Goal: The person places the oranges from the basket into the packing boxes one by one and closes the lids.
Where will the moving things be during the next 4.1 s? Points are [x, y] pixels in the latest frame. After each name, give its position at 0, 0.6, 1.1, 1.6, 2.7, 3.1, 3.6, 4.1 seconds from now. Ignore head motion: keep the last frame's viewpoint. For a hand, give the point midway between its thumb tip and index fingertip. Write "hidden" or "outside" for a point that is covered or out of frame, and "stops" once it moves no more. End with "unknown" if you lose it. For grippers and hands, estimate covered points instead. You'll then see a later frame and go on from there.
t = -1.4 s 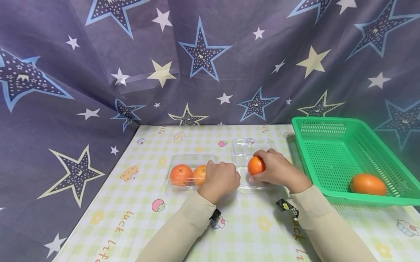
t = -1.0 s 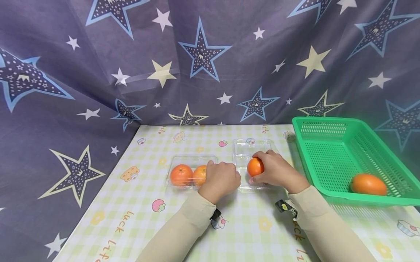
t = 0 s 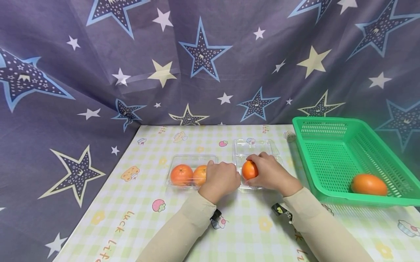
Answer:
right hand: [241, 171] [239, 171] [238, 171] [239, 170] [243, 168] [250, 161] [262, 153] [274, 147]

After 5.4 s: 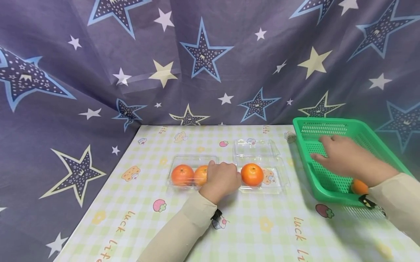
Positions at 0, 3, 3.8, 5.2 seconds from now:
orange: [360, 187] [363, 180] [351, 166] [330, 153]
right hand: [308, 147] [349, 178] [338, 159] [321, 149]

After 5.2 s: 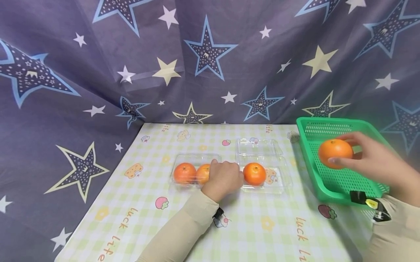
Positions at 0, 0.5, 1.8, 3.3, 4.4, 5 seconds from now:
orange: [335, 154] [322, 150] [280, 163] [274, 171] [274, 174] [273, 175]
right hand: [325, 149] [307, 149] [271, 163] [267, 169] stops

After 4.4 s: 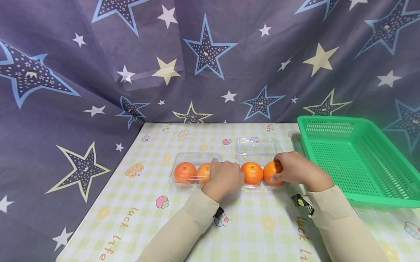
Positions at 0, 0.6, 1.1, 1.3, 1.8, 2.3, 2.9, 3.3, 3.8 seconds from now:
left hand: [233, 176] [229, 171] [229, 168] [231, 164] [232, 162] [232, 163] [233, 163] [233, 161] [234, 159]
right hand: [266, 171] [265, 171] [265, 157] [266, 152] [263, 153] [266, 150] [268, 147] [272, 143] [273, 143]

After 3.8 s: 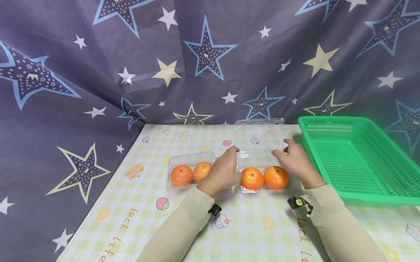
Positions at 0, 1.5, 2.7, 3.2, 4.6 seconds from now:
clear plastic clamshell box: [262, 161] [264, 163] [265, 167] [264, 170] [264, 172]
left hand: [234, 160] [236, 155] [236, 146] [234, 153] [235, 170]
right hand: [273, 144] [282, 131] [288, 141] [289, 148] [288, 163]

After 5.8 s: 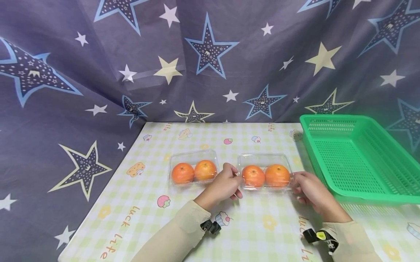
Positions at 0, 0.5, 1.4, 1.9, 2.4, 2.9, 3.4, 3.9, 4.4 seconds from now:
left hand: [235, 175] [235, 175] [239, 186] stops
right hand: [285, 178] [287, 183] [288, 185] stops

